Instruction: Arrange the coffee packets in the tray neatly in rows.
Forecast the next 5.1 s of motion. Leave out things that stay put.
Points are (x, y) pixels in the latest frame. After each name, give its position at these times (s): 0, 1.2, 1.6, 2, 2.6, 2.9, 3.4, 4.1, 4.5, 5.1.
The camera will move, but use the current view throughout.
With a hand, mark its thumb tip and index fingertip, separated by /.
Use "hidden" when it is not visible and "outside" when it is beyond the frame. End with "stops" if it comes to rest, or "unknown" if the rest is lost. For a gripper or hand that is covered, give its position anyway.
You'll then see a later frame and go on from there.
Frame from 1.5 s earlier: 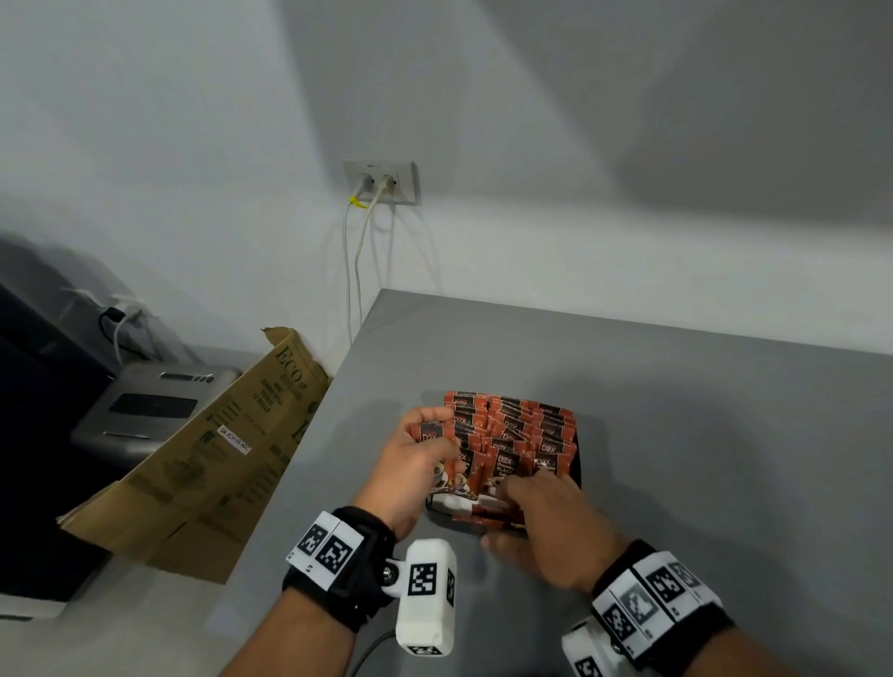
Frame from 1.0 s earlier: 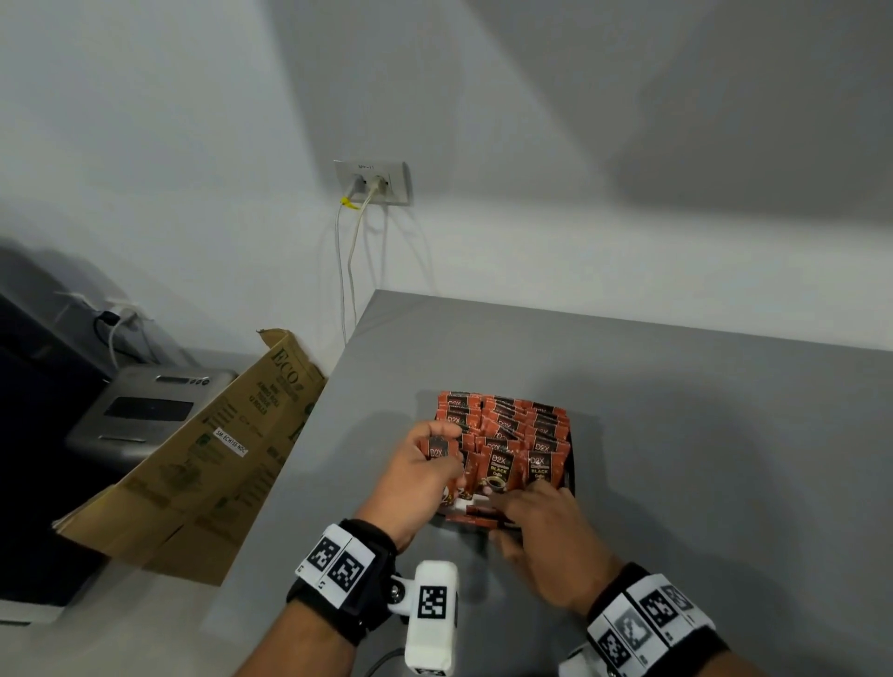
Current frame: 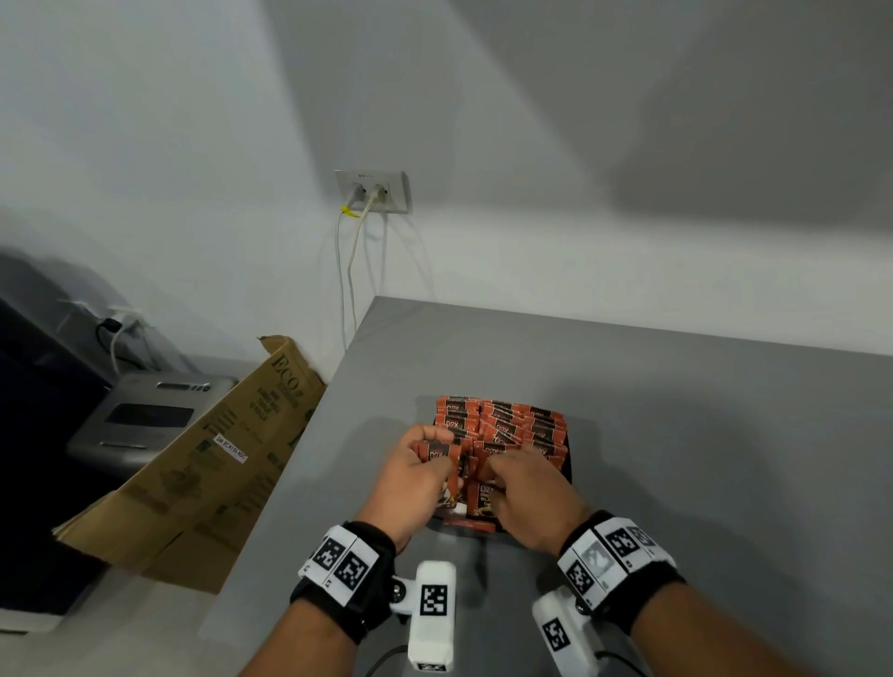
bunch of red coffee packets: (442, 461) (443, 467) (446, 469) (451, 473) (451, 458) (454, 462) (484, 457) (458, 468) (452, 465) (442, 467)
red and black coffee packet: hidden hidden hidden (492, 493) (542, 448) (539, 480) hidden hidden hidden hidden
red and black coffee packet: hidden hidden hidden hidden hidden hidden hidden hidden (495, 447) (489, 472)
left hand: (449, 474)/(456, 439) (449, 481)/(459, 447) (448, 484)/(460, 453) (456, 487)/(460, 454) (462, 470)/(461, 439) (457, 488)/(466, 445) (515, 489)/(496, 440) (475, 482)/(467, 448) (447, 461)/(449, 439) (439, 460)/(440, 443)
right hand: (489, 489)/(479, 485) (488, 505)/(481, 513) (473, 514)/(475, 523) (505, 504)/(488, 479) (562, 442)/(556, 442) (557, 466)/(543, 465) (511, 461)/(500, 451) (539, 476)/(534, 458) (515, 439)/(506, 436) (509, 454)/(499, 451)

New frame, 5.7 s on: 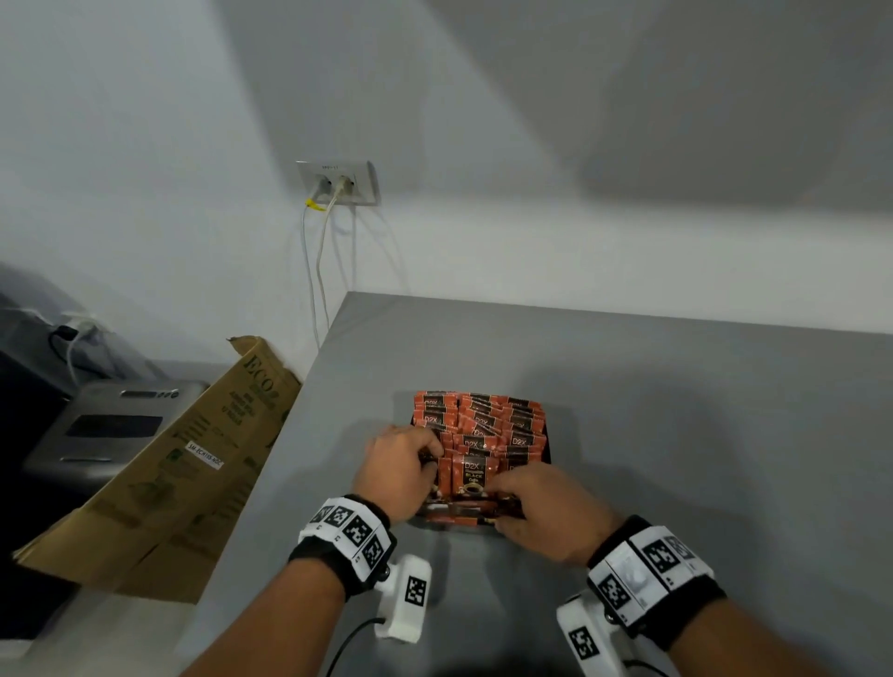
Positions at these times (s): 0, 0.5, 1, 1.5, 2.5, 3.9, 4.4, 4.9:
bunch of red coffee packets with yellow label: (463, 516) (469, 513) (490, 467) (498, 447) (483, 478) (478, 447) (482, 440) (460, 440)
left hand: (431, 463)/(446, 459) (439, 522)/(448, 509) (453, 414)/(440, 419) (500, 436)/(487, 430) (484, 452)/(511, 440) (483, 439)/(482, 415) (463, 418)/(472, 404) (465, 421)/(443, 402)
right hand: (495, 518)/(482, 501) (492, 502)/(479, 499) (511, 445)/(497, 453) (510, 428)/(509, 420) (486, 430)/(460, 403) (510, 417)/(493, 411) (500, 419)/(489, 406) (496, 444)/(486, 438)

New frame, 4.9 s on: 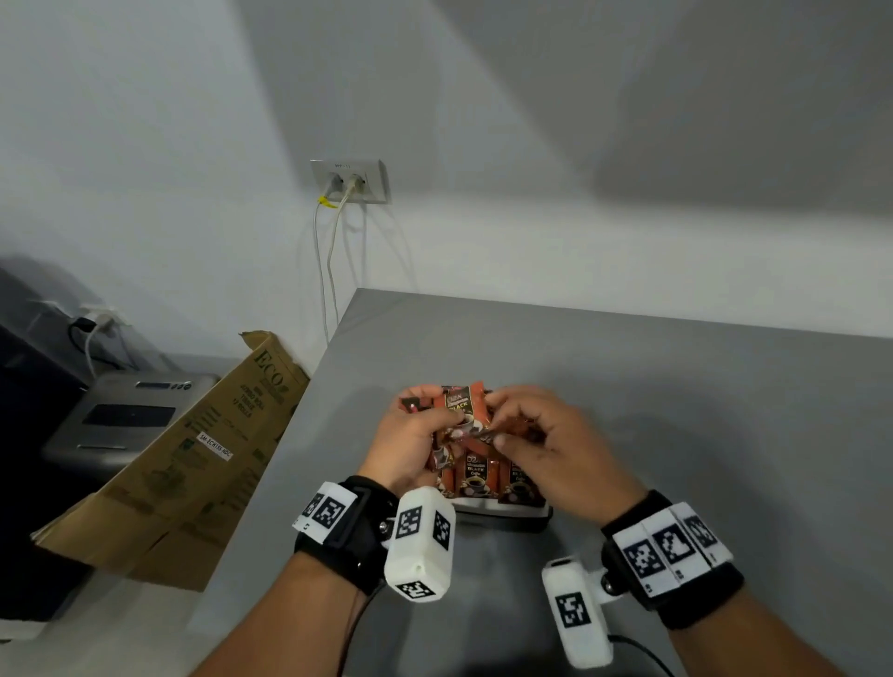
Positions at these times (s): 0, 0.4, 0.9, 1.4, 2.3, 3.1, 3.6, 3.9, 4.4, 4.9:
bunch of red coffee packets with yellow label: (462, 423) (485, 429) (478, 434) (468, 450) (439, 420) (456, 450) (399, 440) (414, 455) (398, 433) (386, 448)
red and black coffee packet: hidden hidden hidden hidden hidden hidden hidden hidden (451, 445) (433, 470)
left hand: (468, 412)/(447, 394) (458, 423)/(471, 399) (451, 398)/(464, 406) (477, 421)/(490, 410) (475, 427)/(449, 378) (480, 483)/(467, 428) (414, 465)/(411, 418) (426, 470)/(421, 429) (431, 450)/(420, 416) (397, 460)/(394, 421)
right hand: (498, 435)/(489, 428) (523, 407)/(513, 386) (509, 429)/(497, 412) (474, 441)/(466, 392) (493, 403)/(494, 402) (484, 459)/(478, 434) (484, 464)/(473, 465) (485, 461)/(478, 456) (465, 431)/(461, 427) (447, 459)/(430, 457)

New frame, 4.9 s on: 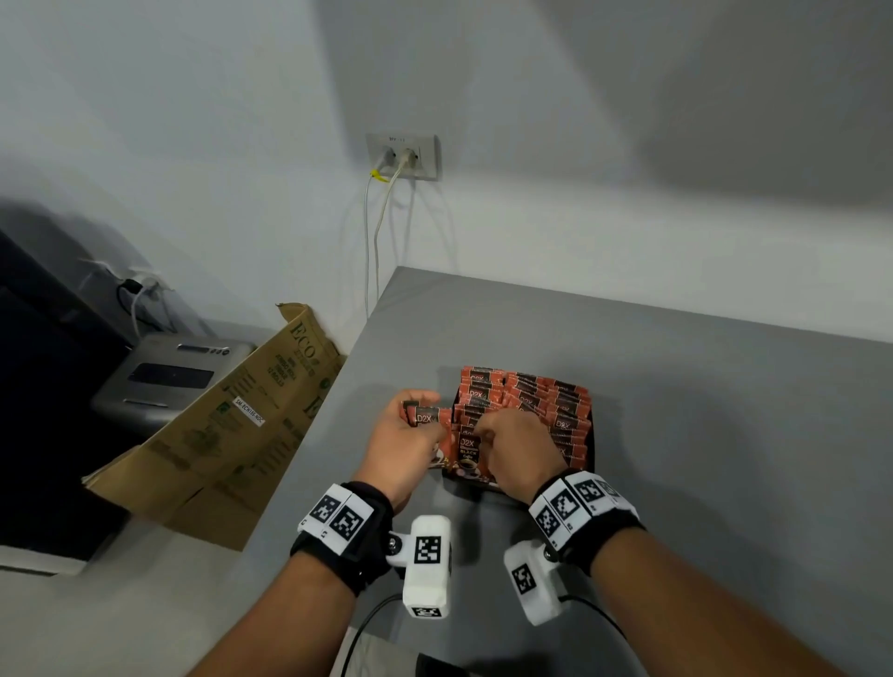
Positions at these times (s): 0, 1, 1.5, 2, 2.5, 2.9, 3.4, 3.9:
bunch of red coffee packets with yellow label: (430, 423) (485, 451) hidden hidden hidden hidden hidden hidden
red and black coffee packet: (470, 449) (514, 466) (514, 466) (514, 466) (514, 466) (514, 466) hidden hidden
left hand: (440, 436)/(439, 397) (491, 438)/(508, 439) (513, 441)/(507, 399) (505, 425)/(492, 387) (501, 420)/(493, 378) (505, 408)/(500, 365) (534, 411)/(534, 374) (529, 411)/(520, 368)
right hand: (487, 439)/(469, 436) (568, 462)/(553, 456) (535, 444)/(529, 418) (528, 434)/(530, 406) (517, 434)/(518, 400) (554, 423)/(560, 394) (543, 422)/(552, 384) (539, 420)/(554, 375)

